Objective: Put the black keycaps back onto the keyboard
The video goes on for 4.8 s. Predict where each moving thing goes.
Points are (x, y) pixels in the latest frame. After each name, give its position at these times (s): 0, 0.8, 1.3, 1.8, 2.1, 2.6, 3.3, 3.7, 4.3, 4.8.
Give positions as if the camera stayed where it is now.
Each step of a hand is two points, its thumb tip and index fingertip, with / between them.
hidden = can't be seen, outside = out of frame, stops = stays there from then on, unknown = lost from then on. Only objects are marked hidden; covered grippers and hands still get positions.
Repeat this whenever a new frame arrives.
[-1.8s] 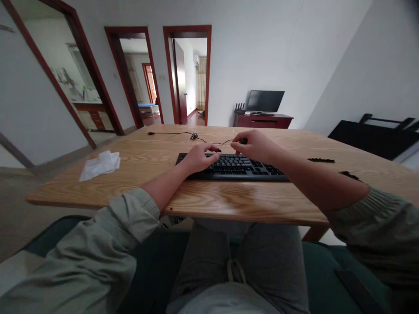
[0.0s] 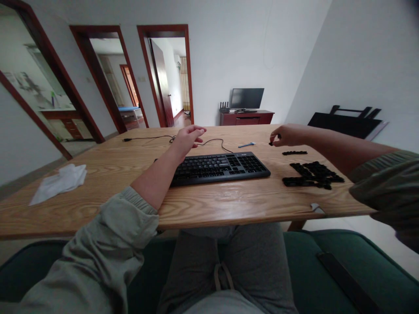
black keycap puller tool: (279, 136) hidden hidden hidden (218, 142) (202, 165) (196, 161) (197, 163) (197, 162) (202, 159)
black keycap: (271, 143) (274, 152) (279, 153) stops
left hand: (204, 130)/(205, 132) (209, 136)/(210, 137) (209, 137)/(209, 138) (195, 129)/(196, 129) (168, 144)/(168, 145) (180, 157)/(179, 160) (181, 159)/(180, 159) (181, 159)/(180, 160) (182, 151)/(184, 151) (194, 157)/(193, 161)
right hand: (275, 144)/(272, 143) (276, 153)/(274, 152) (282, 153)/(281, 151) (268, 133)/(267, 131) (211, 148)/(207, 149) (201, 173)/(196, 171) (193, 165)/(194, 169) (194, 167)/(195, 171) (194, 166)/(195, 166) (199, 165)/(198, 156)

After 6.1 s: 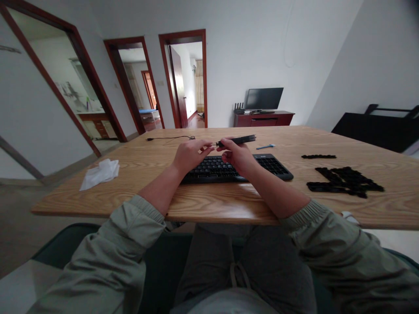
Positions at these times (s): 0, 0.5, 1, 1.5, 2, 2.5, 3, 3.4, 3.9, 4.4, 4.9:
black keycap puller tool: (236, 141) (230, 155) (228, 156) (225, 163) stops
left hand: (212, 148)/(211, 145) (206, 166)/(208, 149) (204, 169)/(210, 166) (204, 169)/(208, 165) (206, 165)/(206, 162) (204, 163)/(206, 161) (204, 156)/(208, 153) (204, 153)/(209, 153) (203, 152)/(208, 152) (206, 166)/(203, 163) (206, 173)/(206, 173)
right hand: (222, 139)/(221, 143) (212, 156)/(211, 159) (210, 159)/(207, 162) (210, 169)/(208, 165) (207, 164)/(206, 161) (213, 169)/(208, 165) (208, 163)/(208, 165) (210, 165)/(208, 158) (211, 161)/(205, 151) (209, 159)/(206, 155) (211, 160)/(208, 159)

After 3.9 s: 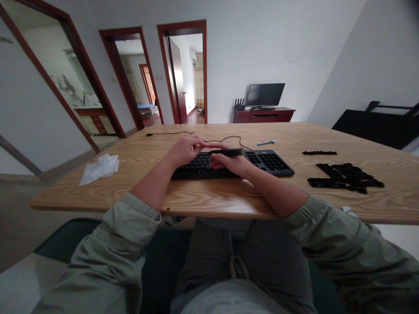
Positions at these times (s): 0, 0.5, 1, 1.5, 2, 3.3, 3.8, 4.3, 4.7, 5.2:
left hand: (203, 147)/(209, 147) (207, 161)/(204, 158) (206, 168)/(207, 168) (205, 169)/(208, 171) (207, 170)/(209, 171) (209, 171)/(212, 164) (209, 170)/(211, 169) unknown
right hand: (212, 156)/(206, 146) (210, 154)/(207, 151) (212, 155)/(209, 154) (216, 163)/(212, 161) (213, 154)/(213, 154) (234, 138)/(227, 147) (226, 158)/(222, 162) (227, 163)/(222, 165) (239, 140)/(233, 150) (226, 127)/(221, 145)

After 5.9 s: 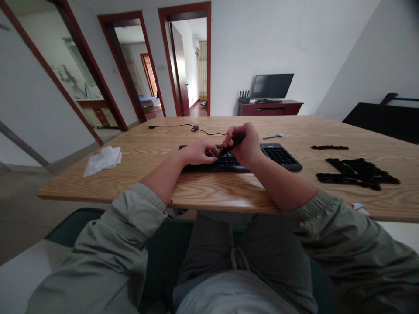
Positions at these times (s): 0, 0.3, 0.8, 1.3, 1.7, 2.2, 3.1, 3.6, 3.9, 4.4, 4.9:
black keycap puller tool: (232, 143) (233, 143) (228, 144) (227, 143) (230, 138) (231, 142) (213, 135) (210, 132) (214, 130) (215, 131) (209, 132)
left hand: (215, 160)/(218, 158) (221, 161)/(219, 158) (218, 161)/(217, 161) (218, 159)/(213, 161) (216, 158)/(217, 159) (212, 158)/(211, 159) (204, 158)/(203, 157) (216, 142)/(214, 141) (219, 138)/(217, 140) (223, 136)/(219, 137) (218, 132)/(213, 137)
right hand: (237, 117)/(232, 136) (242, 115)/(237, 132) (238, 111)/(232, 131) (231, 114)/(228, 132) (215, 150)/(218, 152) (212, 152)/(214, 157) (209, 150)/(209, 155) (215, 149)/(214, 153) (226, 142)/(223, 146) (228, 141)/(226, 147) (215, 162)/(212, 162)

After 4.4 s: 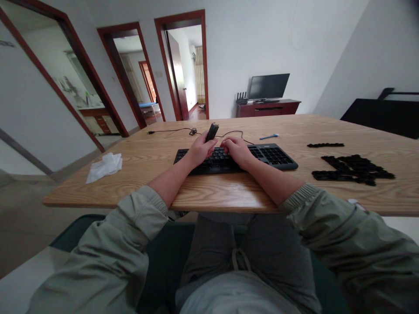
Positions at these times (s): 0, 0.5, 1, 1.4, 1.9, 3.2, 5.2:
black keycap puller tool: (211, 134) (205, 136) (205, 135) (204, 135) (199, 131) (172, 121) (202, 134)
black keycap: hidden hidden hidden hidden hidden (274, 123) (304, 145)
left hand: (219, 139)/(215, 140) (214, 135)/(210, 141) (216, 134)/(210, 140) (215, 134)/(209, 141) (208, 127)/(204, 135) (182, 116)/(181, 122) (209, 136)/(208, 139)
right hand: (224, 144)/(222, 149) (213, 165)/(210, 165) (212, 165)/(206, 165) (212, 165)/(206, 165) (211, 164)/(206, 162) (277, 130)/(273, 128) (202, 157)/(204, 162)

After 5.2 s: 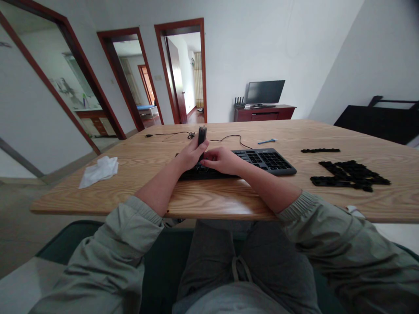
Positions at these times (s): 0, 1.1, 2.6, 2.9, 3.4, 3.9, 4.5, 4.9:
black keycap puller tool: (202, 139) (210, 143) (219, 147) stops
left hand: (208, 140)/(208, 143) (209, 155)/(214, 151) (203, 164)/(201, 157) (201, 165)/(204, 158) (199, 166)/(204, 158) (200, 166)/(205, 156) (201, 166)/(199, 160) (202, 166)/(202, 167)
right hand: (201, 162)/(203, 166) (205, 163)/(203, 166) (215, 149)/(214, 151) (213, 147)/(214, 150) (215, 149)/(213, 151) (218, 152)/(215, 151) stops

